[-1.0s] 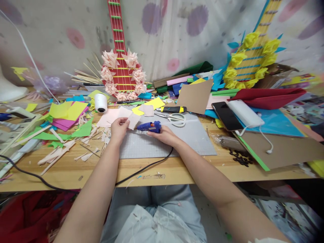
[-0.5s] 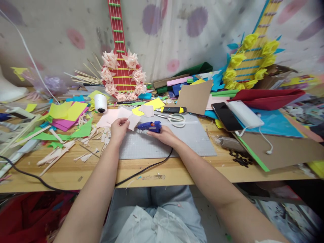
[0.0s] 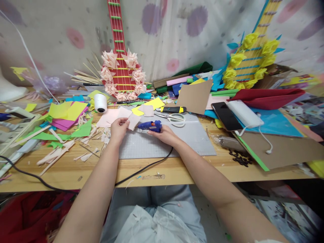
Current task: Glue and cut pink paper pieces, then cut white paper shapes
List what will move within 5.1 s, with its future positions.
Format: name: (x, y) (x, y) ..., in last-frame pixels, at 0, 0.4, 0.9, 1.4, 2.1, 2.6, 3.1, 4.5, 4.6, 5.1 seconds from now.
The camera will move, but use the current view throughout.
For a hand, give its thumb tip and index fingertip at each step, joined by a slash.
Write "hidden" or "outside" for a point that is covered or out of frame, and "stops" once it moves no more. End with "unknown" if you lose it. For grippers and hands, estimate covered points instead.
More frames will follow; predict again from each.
blue hot glue gun: (151, 126) (153, 124) (154, 123) (157, 121) (200, 117) (198, 118) stops
pink-covered cardboard square: (134, 122) (134, 121) (134, 121) (134, 121) (137, 116) (131, 116) (137, 117) (139, 121) (139, 121) (142, 122)
left hand: (130, 121)/(129, 119) (130, 121)/(129, 119) (130, 121)/(129, 119) (130, 121)/(129, 119) (133, 117)/(132, 115) (131, 118)/(128, 117) (137, 122)/(132, 121) (139, 124)/(135, 123) stops
right hand: (148, 132)/(147, 128) (148, 130)/(148, 127) (149, 129)/(149, 126) (152, 126)/(153, 124) (193, 120)/(195, 124) (193, 127)/(201, 126) (144, 128)/(147, 118) (149, 114)/(154, 116) stops

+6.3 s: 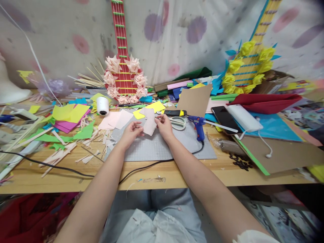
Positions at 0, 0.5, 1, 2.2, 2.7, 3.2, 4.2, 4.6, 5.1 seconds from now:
pink-covered cardboard square: (149, 126) (144, 124) (124, 122) (121, 123) stops
pink-covered cardboard square: (148, 113) (148, 113) (148, 113) (148, 123) (143, 125) stops
left hand: (145, 129)/(143, 124) (137, 127)/(135, 125) (114, 124)/(117, 121) (150, 131)/(145, 120) (146, 130)/(143, 123) (147, 130)/(143, 123) (147, 129)/(142, 123) (145, 128)/(141, 124) (144, 127)/(141, 124)
right hand: (155, 119)/(156, 118) (159, 117)/(159, 119) (155, 117)/(157, 122) (147, 126)/(150, 117) (148, 124)/(148, 121) (148, 125)/(149, 121) (147, 127)/(148, 122) stops

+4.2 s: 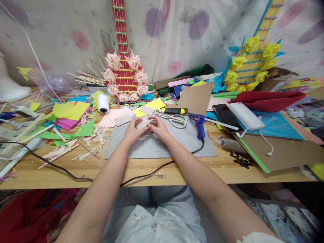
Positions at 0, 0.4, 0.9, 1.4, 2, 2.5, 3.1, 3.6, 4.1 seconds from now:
blue hot glue gun: (198, 121) (198, 121) (198, 121) (198, 121) (198, 121) (198, 121) (198, 121) (199, 114) (162, 120)
pink-covered cardboard square: (143, 123) (143, 123) (143, 123) (143, 123) (144, 123) (145, 122) (139, 119) stops
left hand: (148, 127)/(142, 121) (145, 125)/(141, 121) (145, 124)/(141, 121) (146, 127)/(143, 121) (147, 127)/(144, 121) (141, 123)/(140, 120) (136, 120)/(133, 119) stops
right hand: (148, 125)/(148, 119) (148, 124)/(148, 120) (146, 125)/(148, 121) (147, 124)/(149, 121) (148, 122)/(150, 120) (150, 120)/(152, 118) (193, 135)/(204, 141) (192, 120)/(192, 121) (157, 126)/(162, 130)

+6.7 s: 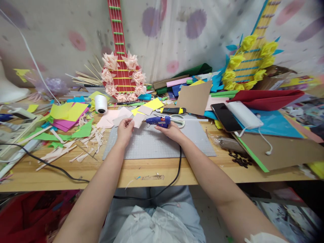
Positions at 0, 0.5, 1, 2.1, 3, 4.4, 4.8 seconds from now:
blue hot glue gun: (160, 122) (161, 121) (165, 117) stops
left hand: (134, 121)/(133, 120) (135, 121)/(133, 120) (133, 121)/(130, 118) (141, 125)/(135, 125) stops
right hand: (155, 127)/(156, 125) (156, 126)/(157, 123) (160, 121)/(162, 122) (146, 127)/(151, 122) (143, 119)/(147, 118) (144, 119)/(146, 120) (144, 120)/(146, 120)

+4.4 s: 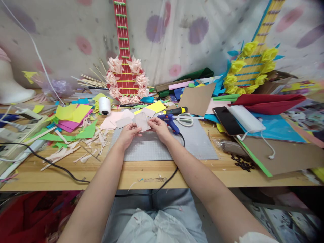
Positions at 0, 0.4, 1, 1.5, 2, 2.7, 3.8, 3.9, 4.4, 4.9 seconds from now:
white-handled scissors: (182, 119) (182, 119) (182, 119) (182, 119) (182, 119) (182, 119) (182, 119) (182, 119) (182, 119) (195, 125)
pink-covered cardboard square: (142, 122) (141, 122) (142, 123) (142, 122) (144, 127) (141, 126) (140, 124) (137, 123) (132, 119) (130, 121)
left hand: (143, 128)/(139, 127) (143, 128)/(140, 127) (144, 129)/(141, 128) (144, 128)/(140, 127) (134, 123)/(132, 120) (142, 127)/(135, 122) (140, 125)/(135, 122) (138, 124)/(133, 121) (135, 122)/(130, 119) (133, 123)/(131, 118)
right hand: (148, 121)/(149, 123) (148, 122)/(149, 122) (149, 120)/(150, 123) (151, 118)/(150, 123) (149, 122)/(152, 121) (145, 126)/(148, 123) (144, 125)/(149, 126) (145, 126)/(148, 126) (188, 122)/(186, 121) (204, 130)/(201, 127)

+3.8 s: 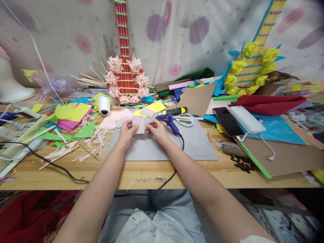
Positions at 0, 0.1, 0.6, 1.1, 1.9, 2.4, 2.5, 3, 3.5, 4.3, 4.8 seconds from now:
white-handled scissors: (182, 119) (182, 119) (182, 119) (195, 125) (142, 131) (143, 131) (143, 131) (144, 130) stops
pink-covered cardboard square: (139, 124) (136, 123) (131, 118) (130, 121) (123, 123) (125, 122) (124, 121) (124, 121) (126, 122) (128, 123) (129, 123)
left hand: (139, 125)/(134, 122) (138, 124)/(132, 121) (134, 122)/(129, 119) (133, 122)/(130, 118) (125, 125)/(124, 119) (127, 124)/(126, 117) (127, 124)/(125, 117) (127, 124)/(125, 118) (128, 125)/(126, 118) (131, 126)/(130, 118) (131, 126)/(131, 119)
right hand: (144, 124)/(148, 126) (144, 126)/(148, 126) (188, 122)/(185, 121) (203, 130)/(201, 128) (142, 138)/(148, 129) (140, 139)/(148, 131) (140, 139)/(149, 132) (141, 136)/(150, 132) (144, 132)/(151, 132) (142, 136)/(150, 134) (143, 134)/(151, 133)

